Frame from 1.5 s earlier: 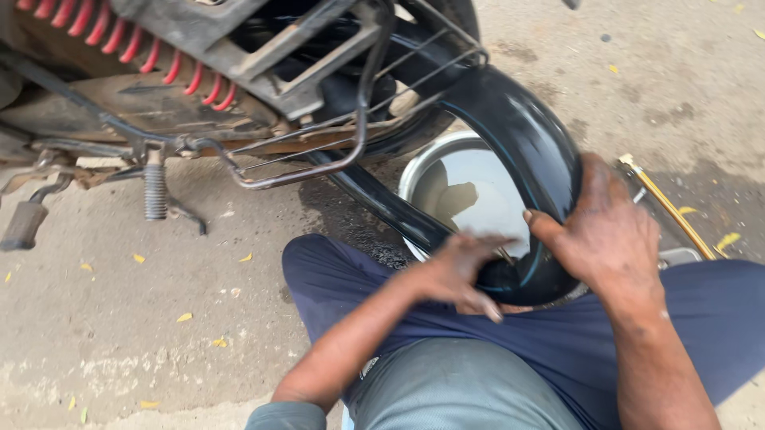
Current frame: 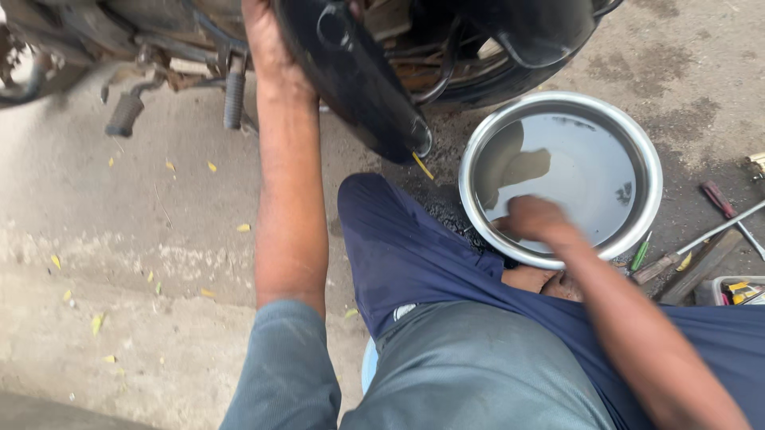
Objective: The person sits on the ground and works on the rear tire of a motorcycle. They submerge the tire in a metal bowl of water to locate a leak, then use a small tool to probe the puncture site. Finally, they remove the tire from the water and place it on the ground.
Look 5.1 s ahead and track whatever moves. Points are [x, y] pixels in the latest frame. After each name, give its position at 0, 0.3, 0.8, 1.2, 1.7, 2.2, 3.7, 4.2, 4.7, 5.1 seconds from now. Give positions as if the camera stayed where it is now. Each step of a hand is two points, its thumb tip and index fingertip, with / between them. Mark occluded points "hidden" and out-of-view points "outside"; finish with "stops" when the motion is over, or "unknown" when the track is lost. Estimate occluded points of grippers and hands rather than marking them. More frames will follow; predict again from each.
black rubber inner tube: hidden outside [369, 24] [359, 45] [377, 91] [423, 134] [436, 133] [419, 143] [407, 143] [408, 147]
round metal bowl: [559, 179] [557, 182] [562, 174] [607, 155] [675, 121] [699, 100] [658, 92] stops
thin yellow stick: hidden [562, 68] [525, 76] [524, 83] hidden hidden hidden hidden hidden hidden
right hand: [494, 223]/[514, 220] [463, 222]/[480, 214] [482, 224]/[487, 219] [527, 214]/[540, 208] [608, 184]/[618, 182] [611, 148]/[631, 145] [322, 186]/[353, 136] [316, 176]/[343, 149] [460, 135]/[453, 128] [504, 86]/[532, 61]

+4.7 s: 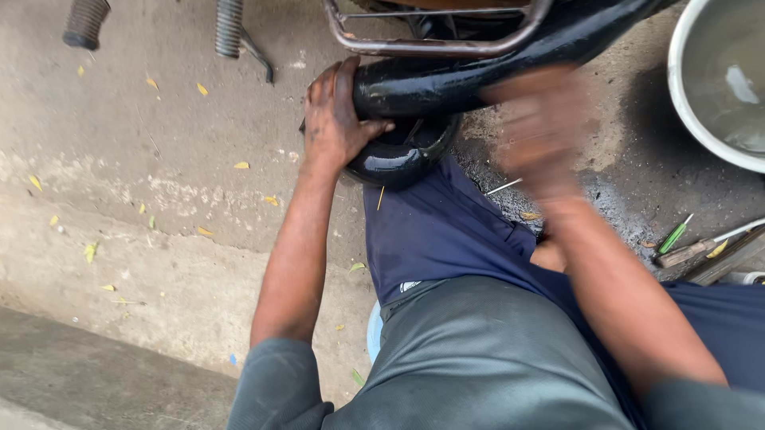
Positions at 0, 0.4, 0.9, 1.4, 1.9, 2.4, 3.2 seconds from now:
black rubber inner tube: [442, 90] [444, 96] [475, 118] outside outside outside outside
thin yellow stick: hidden hidden hidden hidden [638, 41] [543, 86] [435, 136]
left hand: [389, 130]/[350, 59] [380, 122]/[355, 63] [416, 169]/[440, 87] outside outside outside [373, 3]/outside
right hand: [518, 92]/[511, 81] [583, 27]/outside [577, 54]/[569, 49] outside [595, 20]/outside outside [475, 156]/[452, 136]

